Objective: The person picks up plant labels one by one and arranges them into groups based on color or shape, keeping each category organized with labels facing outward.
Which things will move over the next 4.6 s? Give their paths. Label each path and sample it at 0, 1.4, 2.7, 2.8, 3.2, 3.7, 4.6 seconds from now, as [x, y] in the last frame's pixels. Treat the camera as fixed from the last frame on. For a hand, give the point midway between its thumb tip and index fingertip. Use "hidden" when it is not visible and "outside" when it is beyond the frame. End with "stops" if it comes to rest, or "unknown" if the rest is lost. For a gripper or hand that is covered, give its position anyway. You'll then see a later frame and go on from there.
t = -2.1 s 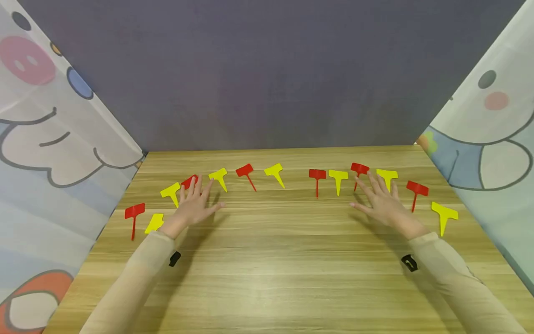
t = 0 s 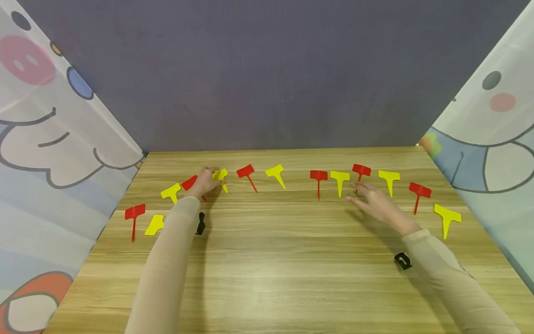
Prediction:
yellow T-shaped plant label: [221, 177] [220, 176] [235, 184] [237, 185] [243, 193] [250, 201] [255, 207]
left hand: [217, 175] [218, 175] [229, 178] [231, 180] [237, 188] [246, 196] [253, 203]
right hand: [353, 193] [350, 192] [341, 188] stops

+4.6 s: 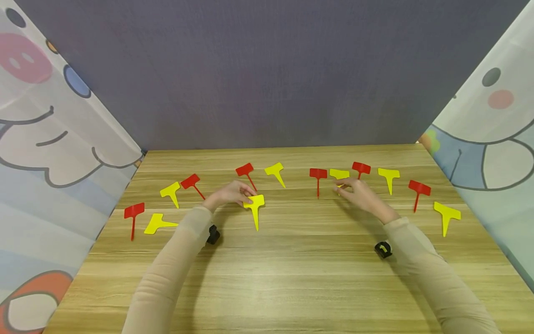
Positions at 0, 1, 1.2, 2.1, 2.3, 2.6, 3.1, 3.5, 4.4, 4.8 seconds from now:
left hand: [253, 201] [256, 202] [256, 201] [258, 197] [257, 193] [257, 203] [259, 214] stops
right hand: [337, 187] [336, 187] [336, 187] [336, 186] [336, 186] [330, 185] [316, 180] [307, 175] [287, 168] [279, 166]

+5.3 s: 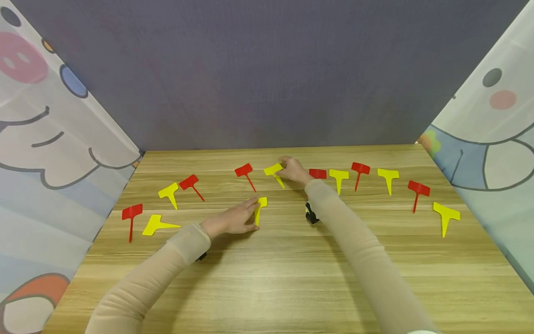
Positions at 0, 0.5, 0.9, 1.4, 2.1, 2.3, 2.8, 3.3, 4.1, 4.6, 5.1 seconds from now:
yellow T-shaped plant label: [275, 173] [274, 172] [275, 172] [275, 172] [279, 169] [279, 170] [278, 178] [277, 189] [278, 201] stops
right hand: [275, 166] [275, 167] [274, 169] [275, 169] [279, 165] [281, 164] [281, 171] [281, 182] [281, 195] [282, 198] [281, 200]

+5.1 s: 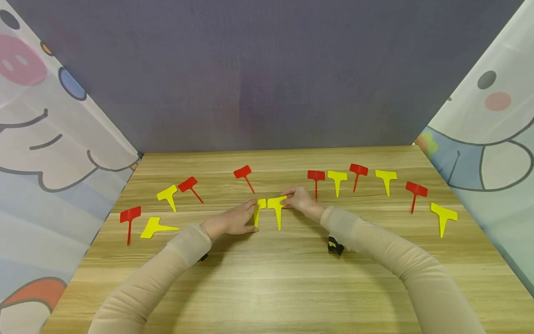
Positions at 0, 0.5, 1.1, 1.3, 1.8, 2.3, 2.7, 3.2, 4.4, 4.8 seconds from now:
right hand: [280, 202] [280, 202] [280, 203] [281, 204] [282, 201] [287, 199] [295, 196] [310, 189] [335, 177] [337, 176]

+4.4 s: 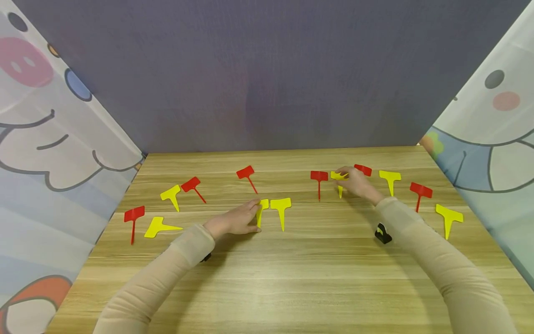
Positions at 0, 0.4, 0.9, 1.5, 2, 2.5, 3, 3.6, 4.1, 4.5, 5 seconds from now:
yellow T-shaped plant label: [339, 179] [340, 179] [339, 179] [340, 178] [339, 179] [339, 179] [341, 178] [341, 180] [338, 183] [333, 187] [325, 192]

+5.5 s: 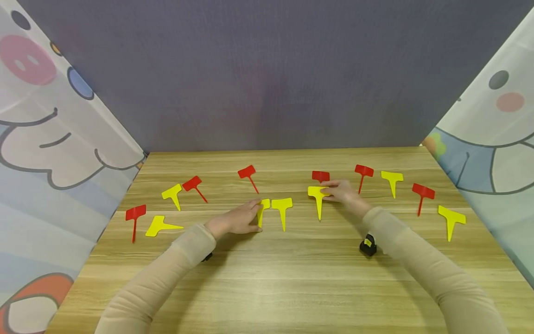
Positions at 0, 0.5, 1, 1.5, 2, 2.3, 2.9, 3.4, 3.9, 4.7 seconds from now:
yellow T-shaped plant label: [319, 197] [311, 200] [307, 203] stops
right hand: [323, 189] [315, 193] [311, 197] [309, 199] [308, 200] [307, 200] [306, 201] [304, 202] [311, 197] [331, 190]

